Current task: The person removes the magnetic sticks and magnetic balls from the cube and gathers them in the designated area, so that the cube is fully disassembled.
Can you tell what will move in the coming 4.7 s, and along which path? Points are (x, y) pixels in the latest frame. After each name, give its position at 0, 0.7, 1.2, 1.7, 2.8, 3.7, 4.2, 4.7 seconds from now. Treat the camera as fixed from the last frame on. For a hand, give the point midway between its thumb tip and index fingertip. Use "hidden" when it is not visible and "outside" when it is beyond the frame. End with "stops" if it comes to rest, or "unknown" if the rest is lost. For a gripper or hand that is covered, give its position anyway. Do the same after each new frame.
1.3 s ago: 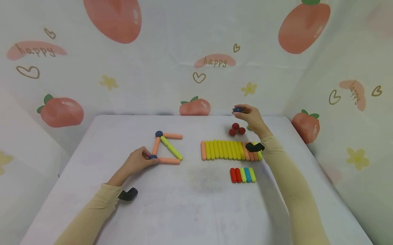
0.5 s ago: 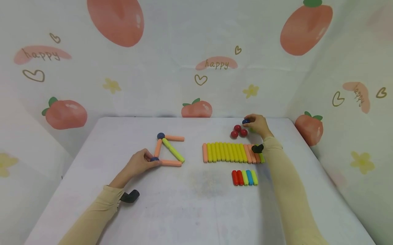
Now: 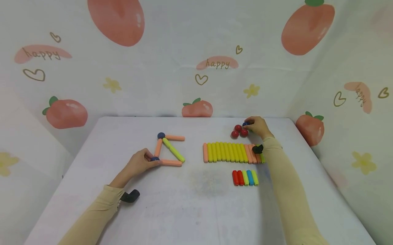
dark blue magnetic ball: (155, 160) (158, 161) (160, 166) (160, 166) (176, 163) (185, 155) stops
dark blue magnetic ball: (161, 136) (161, 136) (161, 136) (161, 139) (150, 147) (154, 155) stops
long pink magnetic stick: (171, 163) (174, 162) (175, 164) (174, 164) (200, 152) stops
long pink magnetic stick: (158, 148) (159, 149) (160, 152) (161, 152) (164, 156) (171, 156) stops
long pink magnetic stick: (175, 137) (175, 137) (175, 137) (176, 139) (162, 139) (156, 144) stops
long yellow-green magnetic stick: (177, 154) (177, 154) (177, 154) hidden (178, 145) (174, 141) stops
short yellow-green magnetic stick: (166, 142) (166, 142) (166, 142) (169, 145) (164, 147) stops
left hand: (154, 162) (157, 163) (155, 141) (160, 139) (151, 147) (153, 157) stops
right hand: (244, 124) (213, 120) (164, 165) (163, 166) (195, 142) (190, 143) (176, 155) (177, 155)

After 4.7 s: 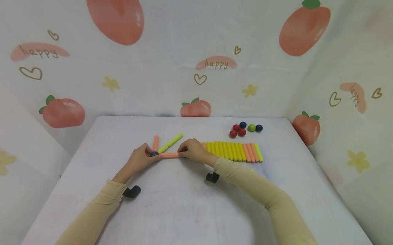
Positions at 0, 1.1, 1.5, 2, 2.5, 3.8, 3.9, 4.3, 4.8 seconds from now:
dark blue magnetic ball: (184, 153) (239, 116) (239, 120) stops
long pink magnetic stick: (170, 155) (171, 156) (171, 155) (171, 155) (172, 156) (186, 151) (189, 149) (195, 148) (196, 151)
right hand: (176, 154) (236, 114) (236, 118) (233, 115) (175, 149) (178, 143) (183, 141) (190, 140) (192, 143)

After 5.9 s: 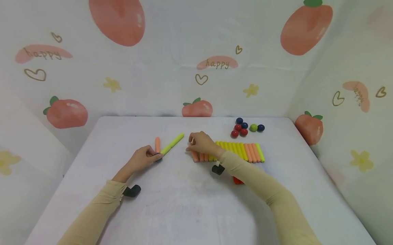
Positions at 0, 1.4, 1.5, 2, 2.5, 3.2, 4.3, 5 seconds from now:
dark blue magnetic ball: (158, 157) (159, 154) (159, 154) (155, 145) (158, 144) hidden (158, 145) (158, 145)
long pink magnetic stick: (193, 153) (171, 157) (171, 158) (157, 160) (157, 159) hidden (157, 160) (157, 160)
long pink magnetic stick: (158, 145) (164, 143) (164, 142) (169, 143) (171, 145) hidden (172, 145) (172, 145)
long yellow-green magnetic stick: (177, 140) (185, 142) (185, 141) (178, 157) (178, 162) (191, 151) (196, 151) (197, 152)
left hand: (155, 157) (157, 154) (157, 154) (152, 144) (157, 143) unknown
right hand: (186, 147) (165, 159) (165, 159) (172, 154) (168, 157) (184, 142) (193, 143) (173, 142)

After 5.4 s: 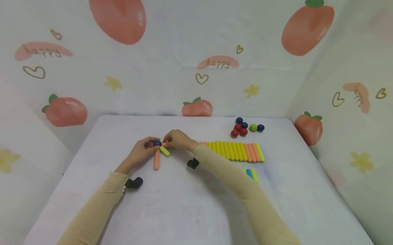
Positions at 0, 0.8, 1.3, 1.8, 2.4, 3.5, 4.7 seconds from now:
long pink magnetic stick: (171, 144) (189, 146) (191, 149) stops
short yellow-green magnetic stick: (165, 151) (165, 152) (165, 152) (165, 152) (163, 153) (192, 140) (230, 175)
right hand: (161, 145) (183, 138) (188, 141) (180, 142) (159, 151) (188, 135) (227, 168)

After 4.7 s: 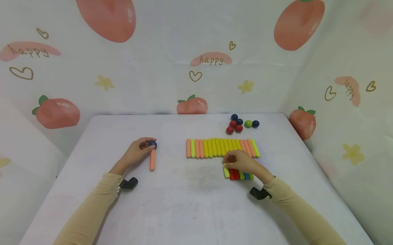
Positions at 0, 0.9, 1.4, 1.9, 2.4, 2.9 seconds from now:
dark blue magnetic ball: (153, 145) (163, 142) (181, 152) (186, 155) (216, 133) (229, 118)
long pink magnetic stick: (152, 159) (167, 128) (182, 136) (179, 137) (182, 147) (184, 151)
left hand: (152, 144) (161, 139) (177, 150) (177, 141) (180, 143) (183, 146)
right hand: (223, 165) (191, 156) (178, 154) (184, 158) (213, 134) (226, 117)

